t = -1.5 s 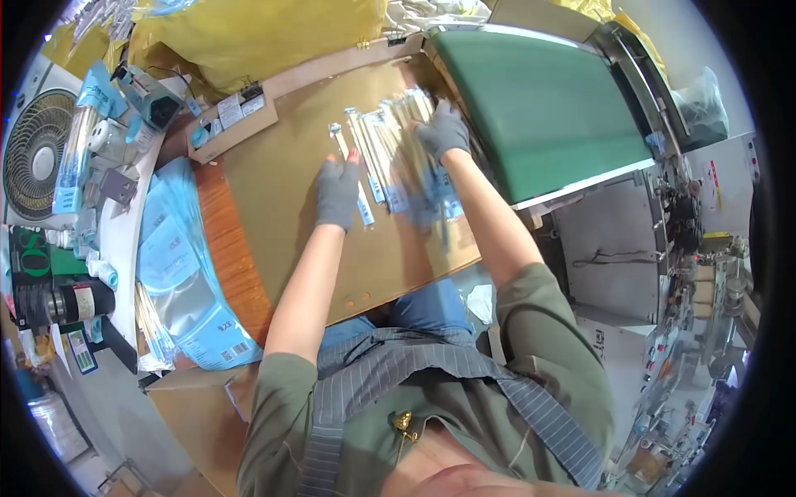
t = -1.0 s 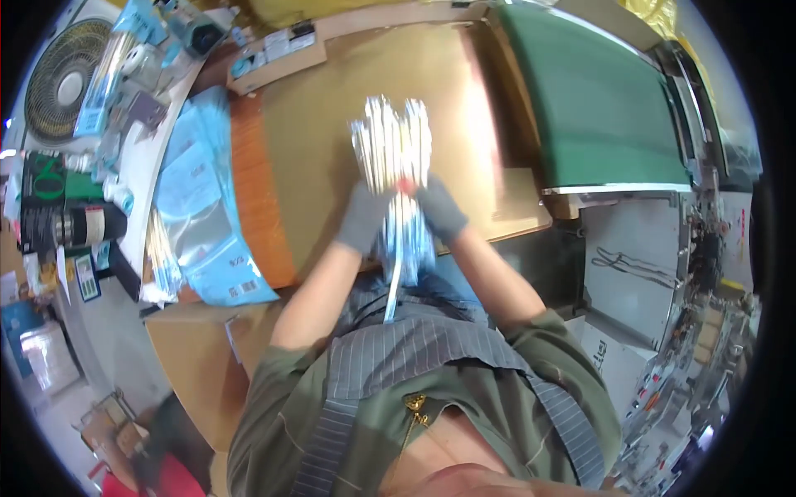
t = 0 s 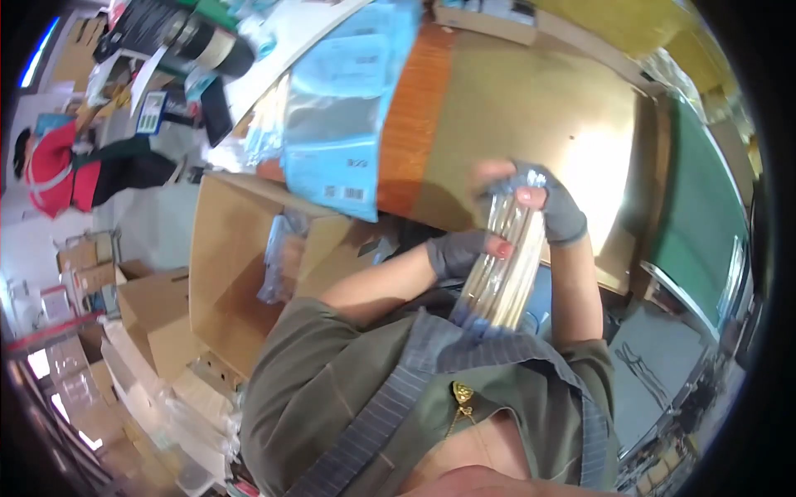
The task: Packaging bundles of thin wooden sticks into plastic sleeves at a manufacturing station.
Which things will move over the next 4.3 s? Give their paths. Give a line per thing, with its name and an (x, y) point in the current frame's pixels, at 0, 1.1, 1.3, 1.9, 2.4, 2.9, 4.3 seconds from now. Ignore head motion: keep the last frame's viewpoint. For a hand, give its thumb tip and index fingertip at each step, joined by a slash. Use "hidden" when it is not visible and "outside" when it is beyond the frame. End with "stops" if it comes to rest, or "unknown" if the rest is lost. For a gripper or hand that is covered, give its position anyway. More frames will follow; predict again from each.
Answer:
bundle of wrapped wooden sticks: (506, 258) (477, 286) (482, 287) (497, 284) (487, 289) (510, 217) (452, 116)
blue and clear plastic sleeve: (333, 122) (333, 122) (330, 128) (458, 162) (519, 167) (515, 215) (452, 118)
left hand: (507, 253)/(537, 253) (319, 175)/(319, 165) (307, 145)/(299, 138) (487, 169)/(479, 172) (506, 244)/(525, 228) (509, 190)/(505, 173) (403, 196)/(395, 152)
right hand: (519, 193)/(486, 173) (495, 213)/(486, 222) (498, 217)/(480, 214) (532, 228)/(519, 211) (521, 236)/(503, 227) (615, 237)/(623, 232) (498, 223)/(507, 198)

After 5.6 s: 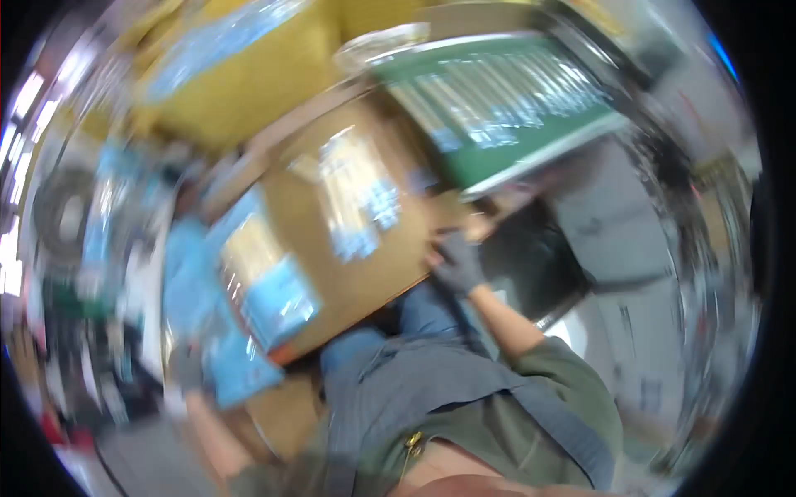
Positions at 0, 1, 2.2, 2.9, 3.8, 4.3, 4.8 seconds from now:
bundle of wrapped wooden sticks: (264, 268) (264, 268) (289, 420) hidden hidden hidden hidden
blue and clear plastic sleeve: (261, 268) (261, 268) (286, 423) hidden hidden hidden hidden
bundle of wrapped wooden sticks: (354, 193) (354, 193) (354, 193) (354, 193) (381, 167) (347, 202) (352, 196)
left hand: (195, 341)/(195, 342) (261, 282)/(249, 295) (256, 402)/(260, 400) (245, 360)/(231, 359) (359, 181)/(326, 169) (298, 227)/(281, 220) (323, 222)/(300, 212)
right hand: (433, 256)/(435, 243) (401, 239)/(400, 232) (338, 336)/(338, 320) (404, 307)/(399, 298) (392, 201)/(388, 172) (405, 272)/(409, 239) (407, 280)/(403, 246)

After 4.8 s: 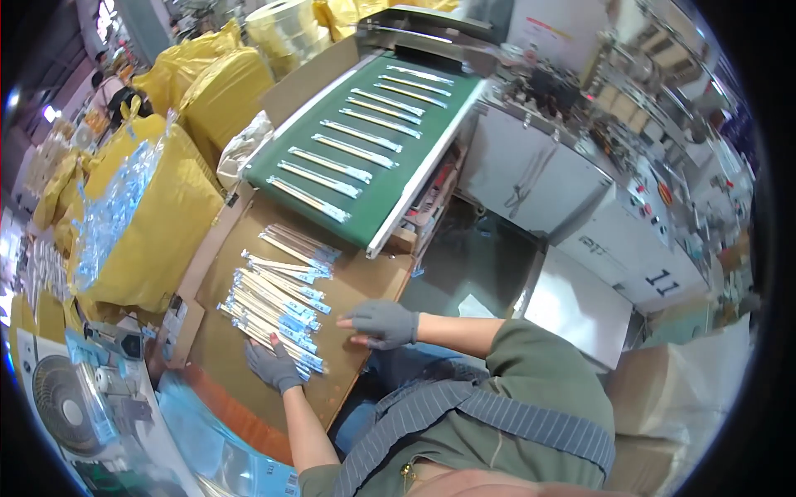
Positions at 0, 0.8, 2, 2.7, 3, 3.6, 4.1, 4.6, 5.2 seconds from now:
bundle of wrapped wooden sticks: (274, 311) (277, 312) (248, 359) (348, 438) (348, 447) (356, 437) (362, 419) (347, 416) (349, 411)
blue and clear plastic sleeve: (230, 460) (230, 460) (230, 460) (230, 460) (244, 467) (229, 465) (269, 394) (250, 391) (318, 397)
left hand: (271, 338)/(250, 339) (284, 346)/(255, 345) (276, 374)/(236, 345) (306, 483)/(281, 479) (294, 484)/(288, 482) (253, 469)/(250, 472) (273, 410)/(272, 405) (272, 386)/(262, 376) (350, 432)/(336, 418)
right hand: (361, 350)/(341, 325) (391, 120)/(386, 115) (258, 383)/(224, 335) (289, 418)/(303, 415) (283, 428)/(298, 423) (290, 428)/(272, 418) (304, 396)/(298, 391) (297, 397)/(280, 387) (354, 422)/(345, 411)

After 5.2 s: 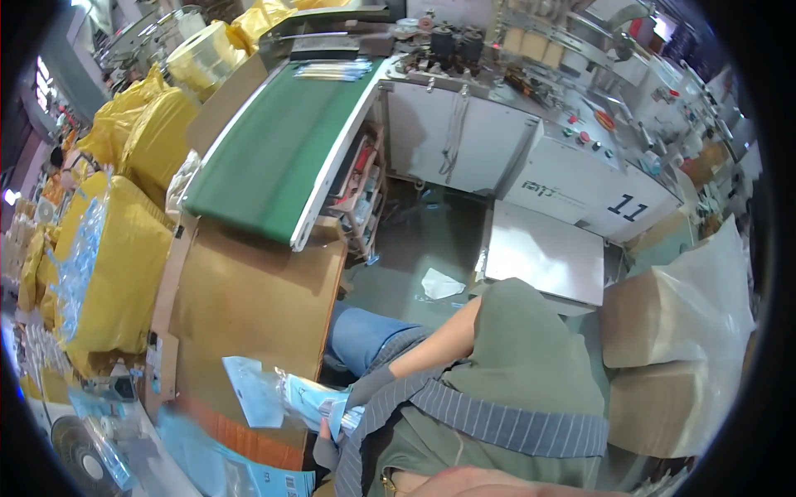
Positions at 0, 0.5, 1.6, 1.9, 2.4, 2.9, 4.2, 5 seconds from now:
bundle of wrapped wooden sticks: (321, 405) (213, 375) outside outside hidden hidden hidden hidden
blue and clear plastic sleeve: (289, 398) (209, 372) outside outside hidden hidden hidden hidden
blue and clear plastic sleeve: (230, 462) (230, 462) (230, 462) (230, 462) (230, 462) (230, 462) (231, 486) (245, 397)
left hand: (325, 425)/(308, 414) (195, 397)/(194, 403) outside outside (293, 487)/(274, 484) (305, 485)/(295, 492) (210, 453)/(230, 471) (267, 387)/(268, 395)
right hand: (331, 416)/(322, 408) (182, 332)/(179, 331) outside (304, 487)/(298, 485) (317, 407)/(310, 405) (302, 386)/(295, 382) (256, 445)/(250, 426) (288, 397)/(273, 395)

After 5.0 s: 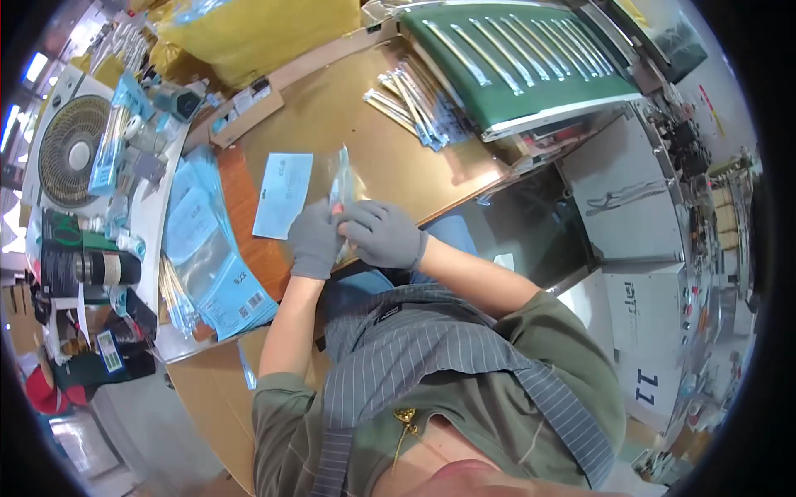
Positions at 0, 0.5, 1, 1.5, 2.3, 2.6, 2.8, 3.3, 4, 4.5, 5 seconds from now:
blue and clear plastic sleeve: (311, 199) (321, 194) (324, 173) (306, 181) (297, 170) (303, 158) (307, 161) (284, 168) stops
left hand: (339, 209)/(329, 215) (346, 236)/(341, 233) (317, 225)/(313, 220) (299, 231)/(296, 225) (291, 223)/(282, 210) (293, 215)/(285, 205) (328, 214)/(311, 194) (372, 144)/(352, 133) (348, 144)/(324, 138) stops
right hand: (354, 236)/(347, 222) (338, 264)/(332, 255) (321, 232)/(315, 220) (307, 237)/(296, 224) (301, 236)/(293, 222) (332, 246)/(320, 234) (393, 218)/(395, 196) (400, 217)/(405, 187) unknown

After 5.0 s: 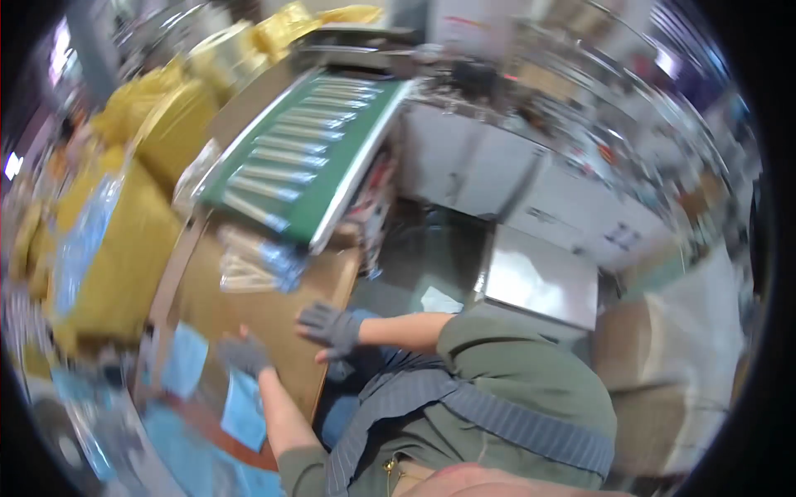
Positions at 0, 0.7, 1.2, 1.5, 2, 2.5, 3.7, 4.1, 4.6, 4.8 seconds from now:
bundle of wrapped wooden sticks: (261, 263) (261, 263) (261, 263) (261, 263) (258, 293) (256, 308) (326, 397) (336, 405) (340, 400) (333, 401)
blue and clear plastic sleeve: (215, 385) (215, 385) (215, 385) (215, 385) (215, 385) (215, 385) (215, 385) (229, 397) (225, 385) (248, 378)
left hand: (243, 331)/(224, 339) (244, 342)/(225, 348) (249, 350)/(231, 353) (236, 304)/(230, 311) (224, 293)/(235, 293) (223, 297)/(237, 294) (276, 426)/(259, 421) (271, 407)/(268, 416) (298, 409)/(280, 399) (314, 419)/(290, 408)
right hand: (320, 361)/(299, 329) (318, 344)/(296, 323) (327, 114)/(346, 105) (263, 224)/(263, 192) (230, 289)/(246, 273) (232, 301)/(246, 288) (277, 370)/(288, 372) (282, 390)/(270, 395) (282, 383)/(282, 396) (315, 394)/(309, 399)

